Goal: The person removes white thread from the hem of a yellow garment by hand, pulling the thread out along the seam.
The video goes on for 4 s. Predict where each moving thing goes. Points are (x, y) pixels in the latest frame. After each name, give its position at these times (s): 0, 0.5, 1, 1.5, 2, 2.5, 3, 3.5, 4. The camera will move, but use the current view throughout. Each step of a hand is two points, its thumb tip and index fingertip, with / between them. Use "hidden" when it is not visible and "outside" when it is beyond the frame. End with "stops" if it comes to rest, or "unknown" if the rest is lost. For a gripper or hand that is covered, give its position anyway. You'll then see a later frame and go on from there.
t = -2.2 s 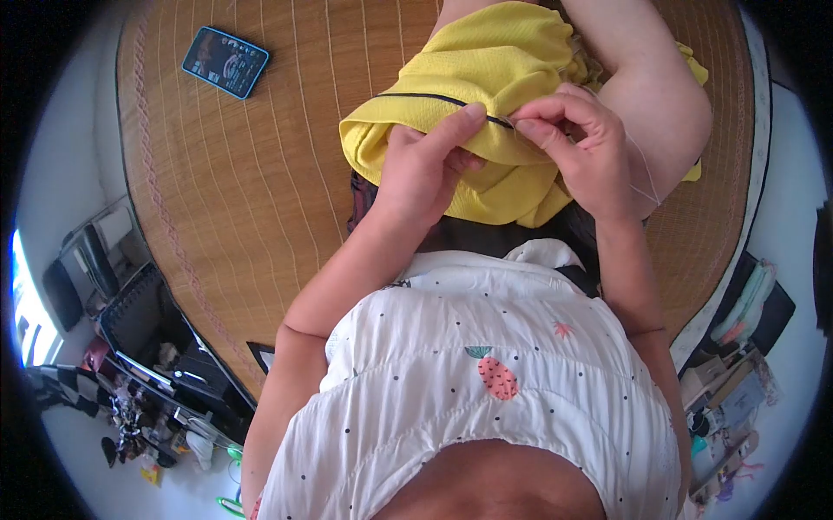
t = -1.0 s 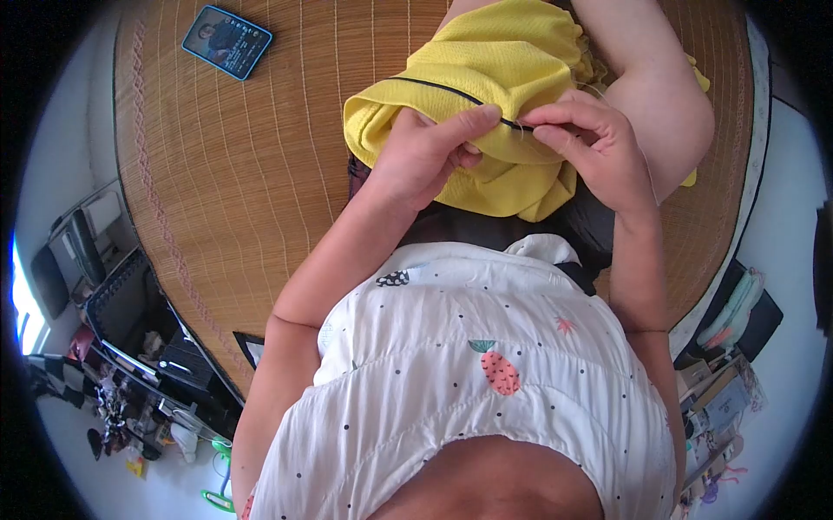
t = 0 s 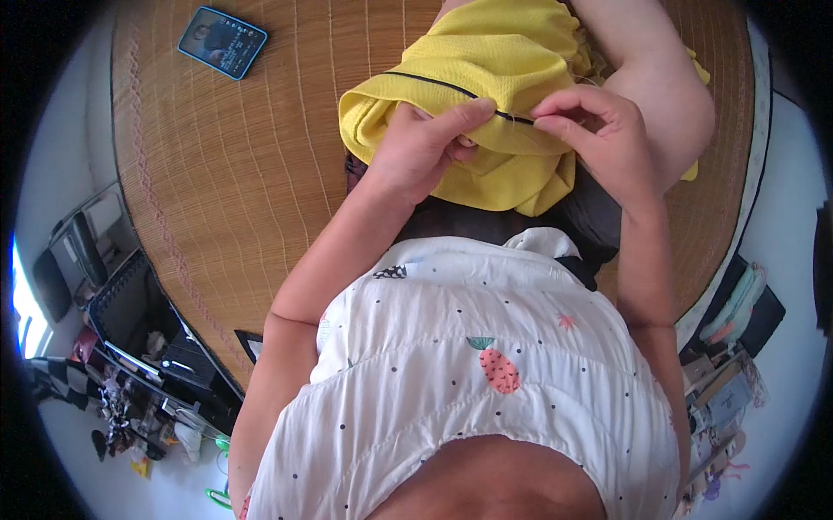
yellow garment with black stripe: (476, 91) (481, 91) (476, 100) (478, 97) (488, 91) (488, 94) (494, 94) stops
needle with white thread: (526, 120) (522, 119) (524, 128) (539, 121) (532, 119) (525, 104) (584, 133) (647, 147) (660, 199)
left hand: (485, 104)/(481, 92) (487, 104)/(486, 98) (503, 122)/(494, 102) (499, 108)/(490, 93) (503, 108)/(496, 91) (520, 114)/(509, 93) (550, 108)/(535, 79) (501, 95)/(482, 72) (494, 95)/(480, 71)
right hand: (540, 123)/(540, 112) (542, 126)/(547, 117) (533, 129)/(544, 125) (551, 121)/(556, 113) (540, 112)/(547, 98) (525, 102)/(533, 98) (573, 102)/(581, 105) (759, 145)/(750, 136) (788, 368)/(786, 364)

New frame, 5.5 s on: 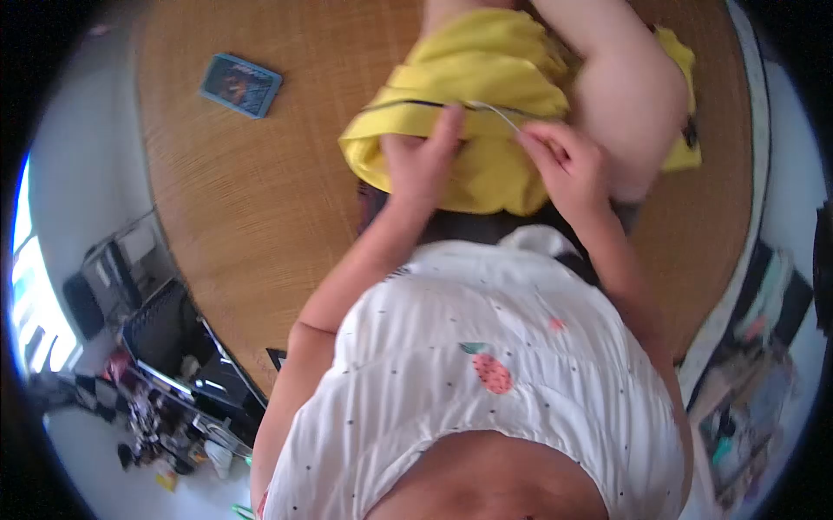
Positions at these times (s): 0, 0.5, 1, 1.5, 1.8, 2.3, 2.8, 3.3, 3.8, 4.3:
yellow garment with black stripe: (469, 110) (447, 114) (460, 111) (471, 110) (471, 114) (452, 112) (443, 110) (442, 109) (439, 107) (434, 105)
needle with white thread: (510, 122) (655, 121) (695, 180) (674, 188) (643, 174) (488, 120) (483, 118) (478, 118) (462, 114) (433, 113)
left hand: (457, 109)/(443, 95) (454, 103)/(441, 89) (436, 98)/(436, 97) (440, 98)/(439, 100) (444, 111)/(442, 108) (440, 119)/(437, 112) (433, 118)/(432, 113) (433, 118)/(432, 112) (437, 121)/(423, 113) (413, 118)/(407, 110)
right hand: (524, 140)/(529, 132) (769, 192)/(759, 198) (807, 339)/(797, 336) (790, 329)/(788, 324) (744, 184)/(748, 179) (509, 120)/(495, 111) (503, 117)/(487, 107) (501, 118)/(485, 108) (490, 121)/(482, 111) (460, 118)/(455, 111)

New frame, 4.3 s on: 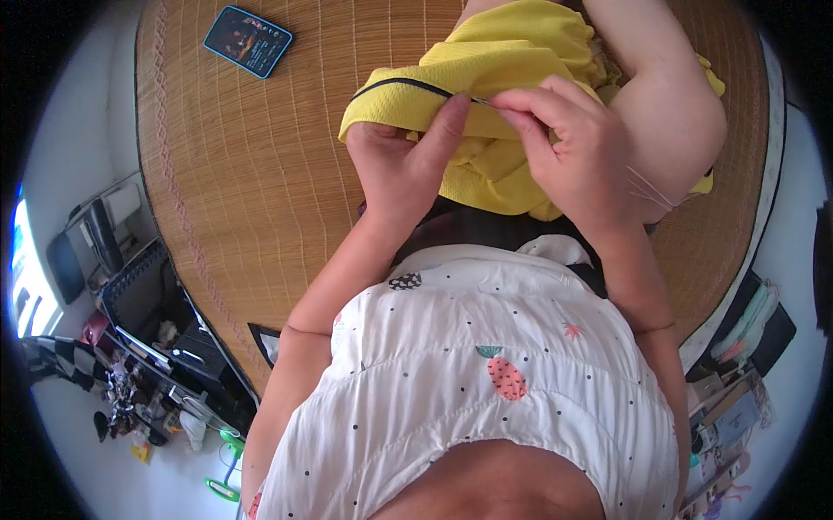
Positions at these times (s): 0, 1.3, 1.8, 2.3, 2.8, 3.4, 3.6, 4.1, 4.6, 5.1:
needle with white thread: (484, 101) (495, 104) (496, 108) (503, 110) (505, 110) (506, 113) (507, 112) (500, 114) (506, 111) (506, 113)
left hand: (461, 103)/(453, 93) (466, 90)/(460, 84) (463, 93)/(465, 89) (461, 94)/(467, 88) (458, 90)/(471, 82) (468, 93)/(479, 90) (471, 92)/(479, 91) (461, 96)/(473, 89) (466, 96)/(481, 89) (472, 97)/(480, 96)

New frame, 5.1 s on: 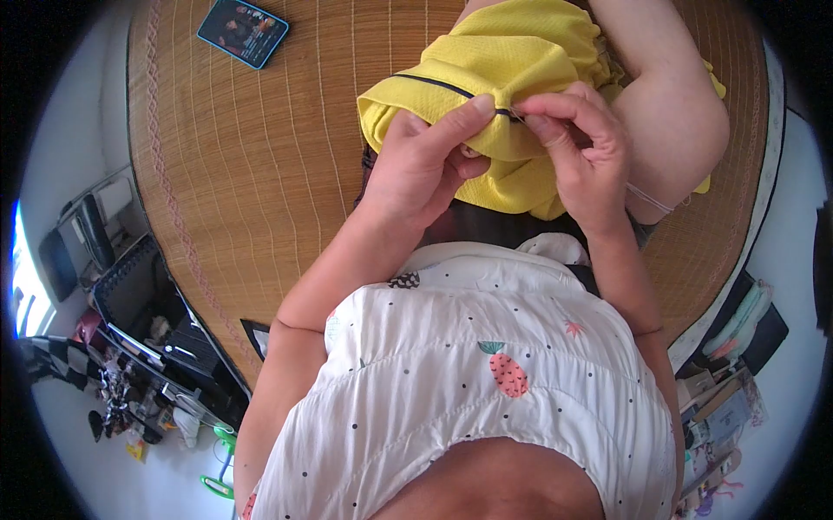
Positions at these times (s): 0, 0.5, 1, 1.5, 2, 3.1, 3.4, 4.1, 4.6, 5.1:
yellow garment with black stripe: (497, 91) (493, 90) (496, 93) (494, 94) (496, 97) (496, 96) (488, 95) (488, 113) (494, 110) (516, 131)
needle with white thread: (515, 114) (509, 116) (513, 120) (515, 127) (516, 130) (520, 135) (522, 132) (538, 144) (514, 150) (527, 164)
left hand: (481, 96)/(489, 95) (474, 95)/(481, 90) (480, 103)/(484, 99) (479, 108)/(484, 104) (488, 113)/(488, 107) (501, 118)/(500, 114) (500, 117)/(499, 116) (498, 127)/(506, 126) (500, 145)/(495, 145) (503, 148)/(493, 159)
right hand: (529, 114)/(524, 107) (525, 116)/(518, 106) (527, 118)/(522, 111) (527, 124)/(522, 117) (526, 124)/(527, 120) (532, 136)/(541, 133) (534, 140)/(539, 132) (555, 158)/(560, 151) (527, 152)/(533, 143) (542, 173)/(545, 159)

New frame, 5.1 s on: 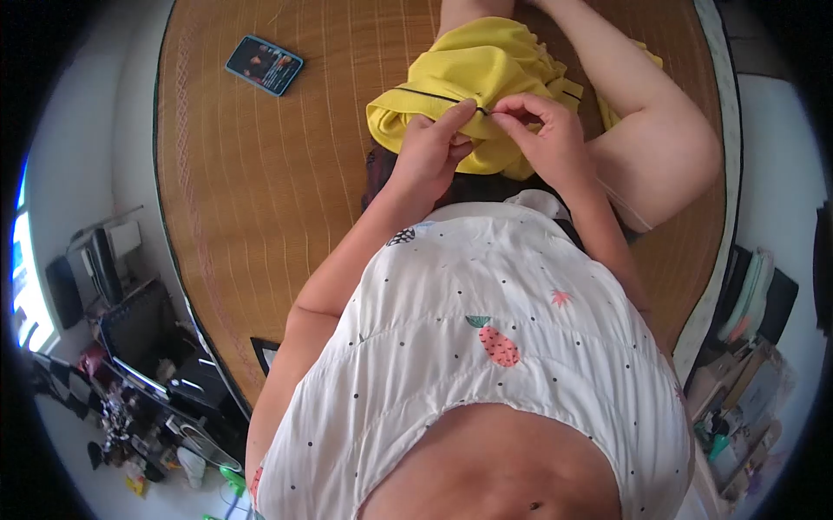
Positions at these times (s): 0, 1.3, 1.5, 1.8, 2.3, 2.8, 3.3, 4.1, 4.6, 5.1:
yellow garment with black stripe: (474, 91) (486, 58) (489, 64) (482, 74) (481, 78) (488, 88) (477, 88) (480, 88) (489, 92) (491, 94)
needle with white thread: (487, 113) (511, 86) (515, 82) (514, 96) (560, 95) (608, 98) (612, 196) (495, 100) (663, 116) (680, 175)
left hand: (468, 105)/(462, 114) (491, 75)/(483, 66) (498, 75)/(494, 69) (514, 94)/(504, 80) (511, 92)/(504, 91) (473, 93)/(464, 84) (462, 87)/(454, 82) (471, 96)/(463, 92) (460, 89)/(455, 85) (455, 89)/(448, 87)
right hand: (498, 116)/(499, 108) (516, 84)/(520, 78) (522, 78)/(526, 71) (519, 90)/(524, 89) (529, 74)/(532, 73) (713, 88)/(712, 88) (776, 268)/(778, 264) (504, 98)/(508, 102) (767, 138)/(768, 149) (522, 9)/(527, 17)

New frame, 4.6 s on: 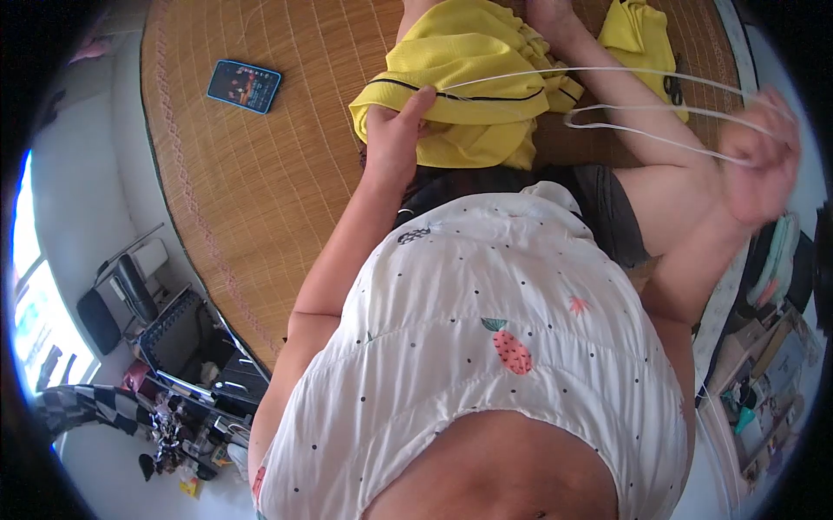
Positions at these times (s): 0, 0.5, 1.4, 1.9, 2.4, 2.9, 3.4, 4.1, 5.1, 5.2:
needle with white thread: (664, 97) (686, 166) (587, 109) (586, 109) (604, 108) (610, 104) (587, 101) (488, 104) (479, 101) (479, 101)
left hand: (431, 90)/(427, 85) (426, 90)/(420, 88) (418, 91)/(428, 92) (414, 87)/(421, 91) (427, 93)/(436, 92) (460, 98)/(458, 98) (449, 98)/(447, 96) stops

